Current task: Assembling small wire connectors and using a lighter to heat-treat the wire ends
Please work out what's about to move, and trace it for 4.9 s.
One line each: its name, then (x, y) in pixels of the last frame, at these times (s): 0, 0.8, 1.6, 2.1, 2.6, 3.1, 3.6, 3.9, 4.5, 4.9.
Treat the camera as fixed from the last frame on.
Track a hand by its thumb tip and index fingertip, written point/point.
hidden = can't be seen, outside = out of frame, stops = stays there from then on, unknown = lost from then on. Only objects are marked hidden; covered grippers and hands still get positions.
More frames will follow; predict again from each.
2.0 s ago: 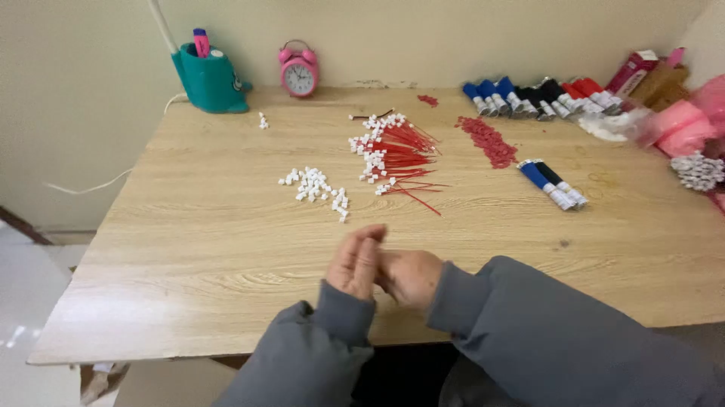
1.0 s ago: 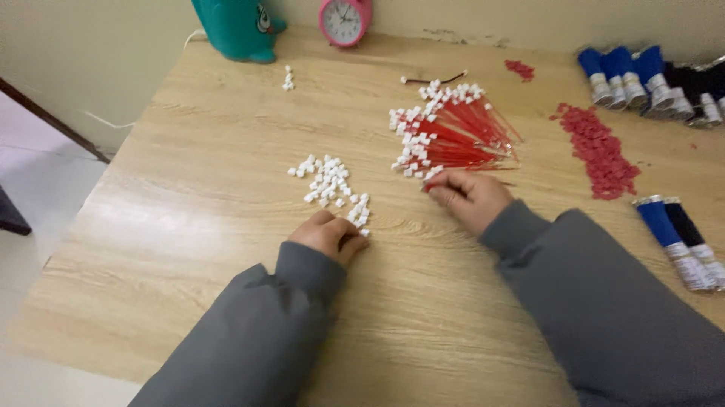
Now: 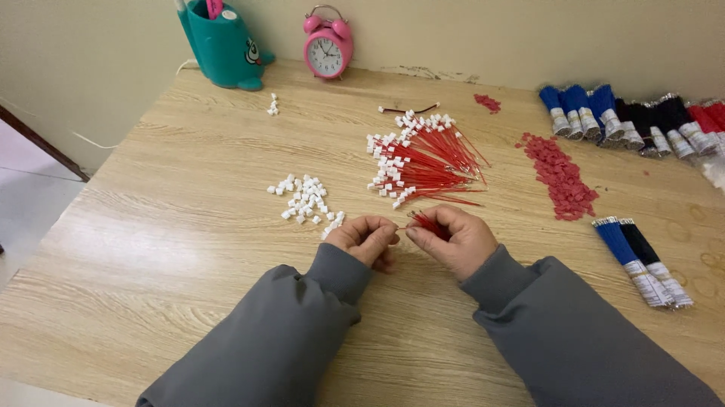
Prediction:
small bunch of red wires: (427, 224) (427, 227) (424, 233) (424, 233) (422, 224) (432, 203) (440, 198) (486, 181) (473, 200) (467, 184)
left hand: (393, 228)/(394, 230) (383, 221)/(391, 226) (389, 226)/(391, 228) (389, 225)/(393, 230) (381, 219)/(382, 209) (347, 256)/(342, 243) (431, 242)/(419, 233) (423, 243)/(410, 233) (426, 243)/(417, 235) (413, 232)/(405, 223)
right hand: (405, 235)/(410, 228) (410, 236)/(413, 236) (411, 237)/(417, 240) (407, 237)/(415, 237) (409, 224)/(411, 224) (426, 207)/(424, 203) (438, 203)/(428, 200) (479, 172)/(462, 172) (462, 178)/(445, 180) (475, 177)/(461, 182)

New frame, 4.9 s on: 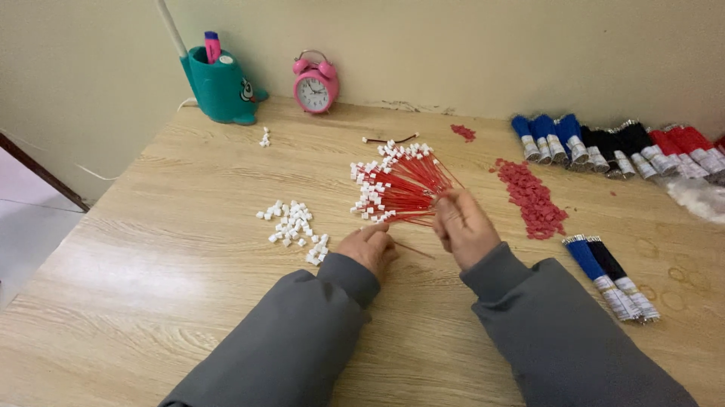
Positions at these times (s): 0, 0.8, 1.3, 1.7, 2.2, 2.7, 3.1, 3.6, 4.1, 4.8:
small bunch of red wires: (439, 206) (411, 234) (413, 232) (412, 237) (409, 239) (404, 238) (404, 238) (399, 235) (392, 238) (391, 247)
left hand: (396, 252)/(389, 244) (384, 241)/(388, 242) (378, 241)/(386, 232) (379, 246)/(384, 234) (381, 247)/(385, 235) (378, 243)/(382, 232) (308, 270)/(307, 252) (320, 268)/(319, 261) (327, 257)/(326, 254) (383, 251)/(385, 248)
right hand: (445, 199)/(434, 204) (395, 249)/(397, 240) (400, 242)/(399, 240) (397, 246)/(398, 248) (399, 248)/(404, 248) (394, 242)/(393, 240) (415, 222)/(411, 219) (408, 227)/(403, 227) (393, 237)/(389, 237) (390, 253)/(392, 259)

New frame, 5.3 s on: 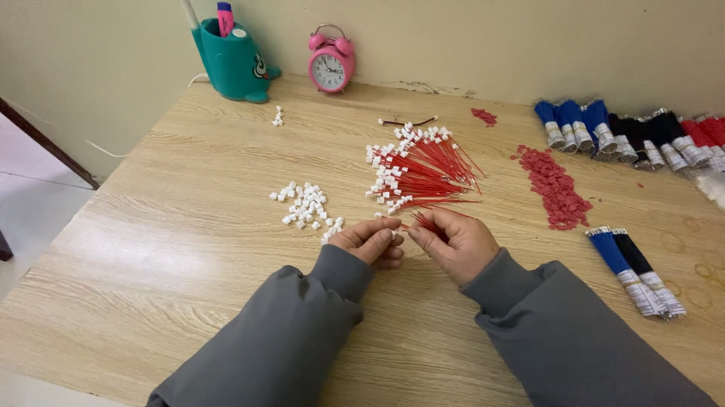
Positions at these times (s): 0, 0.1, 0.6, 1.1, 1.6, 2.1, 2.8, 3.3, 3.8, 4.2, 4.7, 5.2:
small bunch of red wires: (427, 223) (425, 223) (419, 229) (418, 228) (414, 233) (427, 226) (415, 223) (408, 232) (411, 231) (419, 226) stops
left hand: (389, 232)/(397, 225) (385, 229)/(394, 224) (383, 225)/(391, 224) (384, 227)/(394, 226) (389, 231)/(394, 229) (319, 211)/(318, 197) (359, 238)/(354, 229) (398, 237)/(396, 232) (397, 233)/(396, 232) (394, 234)/(396, 229) (383, 237)/(388, 221) (384, 237)/(391, 228)
right hand: (411, 234)/(412, 234) (411, 232)/(413, 236) (411, 235)/(414, 239) (410, 236)/(414, 239) (406, 241)/(410, 243) (438, 206)/(433, 200) (409, 228)/(412, 229) (404, 242)/(406, 241) (404, 236)/(405, 237) (405, 233)/(404, 231) (410, 238)/(411, 236) (413, 241)/(413, 239)

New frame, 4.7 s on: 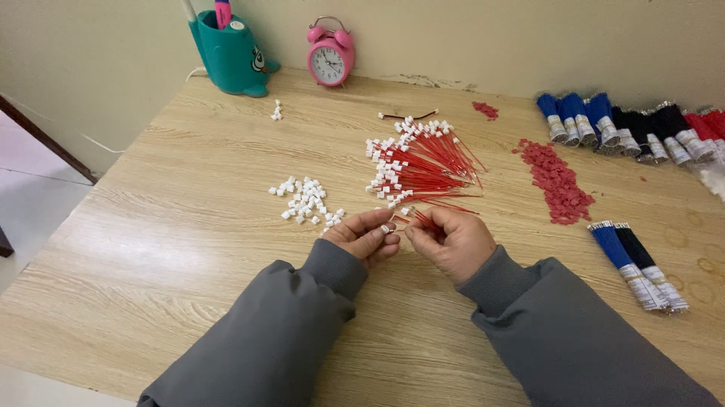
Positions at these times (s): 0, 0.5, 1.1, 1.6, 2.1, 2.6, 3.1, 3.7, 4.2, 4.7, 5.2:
small bunch of red wires: (424, 222) (423, 224) (419, 227) (413, 220) (414, 216) (404, 225) (407, 222) (415, 218) stops
left hand: (383, 233)/(388, 217) (384, 233)/(391, 223) (384, 229)/(389, 222) (356, 220)/(351, 203) (331, 241)/(322, 235) (392, 236)/(392, 226) (392, 231)/(395, 228) (376, 222)/(386, 218) (383, 231)/(385, 220) (383, 234)/(381, 212) (387, 239)/(384, 216)
right hand: (410, 234)/(411, 232) (412, 237)/(412, 234) (408, 235)/(415, 237) (416, 216)/(412, 213) (425, 213)/(421, 210) (404, 234)/(404, 237) (402, 231)/(403, 231) (406, 233)/(407, 228) (405, 234)/(405, 229) (406, 231)/(405, 230) (409, 236)/(411, 235)

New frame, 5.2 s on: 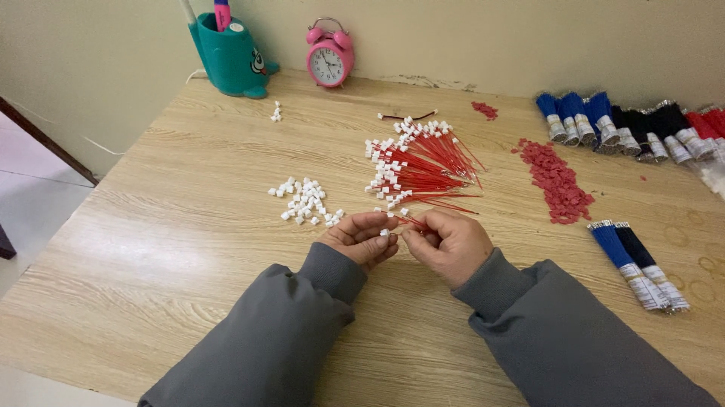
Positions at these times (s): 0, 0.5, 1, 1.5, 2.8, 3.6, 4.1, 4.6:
left hand: (387, 240)/(384, 217) (390, 240)/(389, 220) (352, 218)/(346, 192) (345, 240)/(341, 233) (383, 235)/(388, 222) (386, 240)/(382, 214) stops
right hand: (409, 237)/(411, 236) (403, 238)/(412, 240) (413, 216)/(409, 209) (417, 219)/(417, 216) (400, 237)/(404, 234) stops

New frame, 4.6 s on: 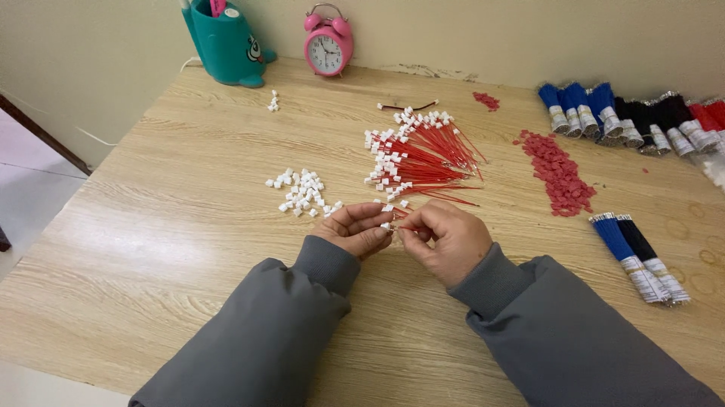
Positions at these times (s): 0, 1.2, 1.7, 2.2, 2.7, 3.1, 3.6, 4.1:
left hand: (386, 231)/(379, 208) (340, 222)/(336, 217) (327, 233)/(312, 219) (332, 223)/(324, 218) (375, 221)/(380, 210) (382, 231)/(384, 217) (383, 233)/(386, 220) (389, 234)/(390, 225)
right hand: (401, 232)/(405, 232) (412, 211)/(415, 210) (410, 216)/(411, 218) (404, 222)/(407, 219) (399, 226)/(400, 222) (400, 230)/(398, 228) (401, 231)/(402, 232) (396, 235)/(401, 238)

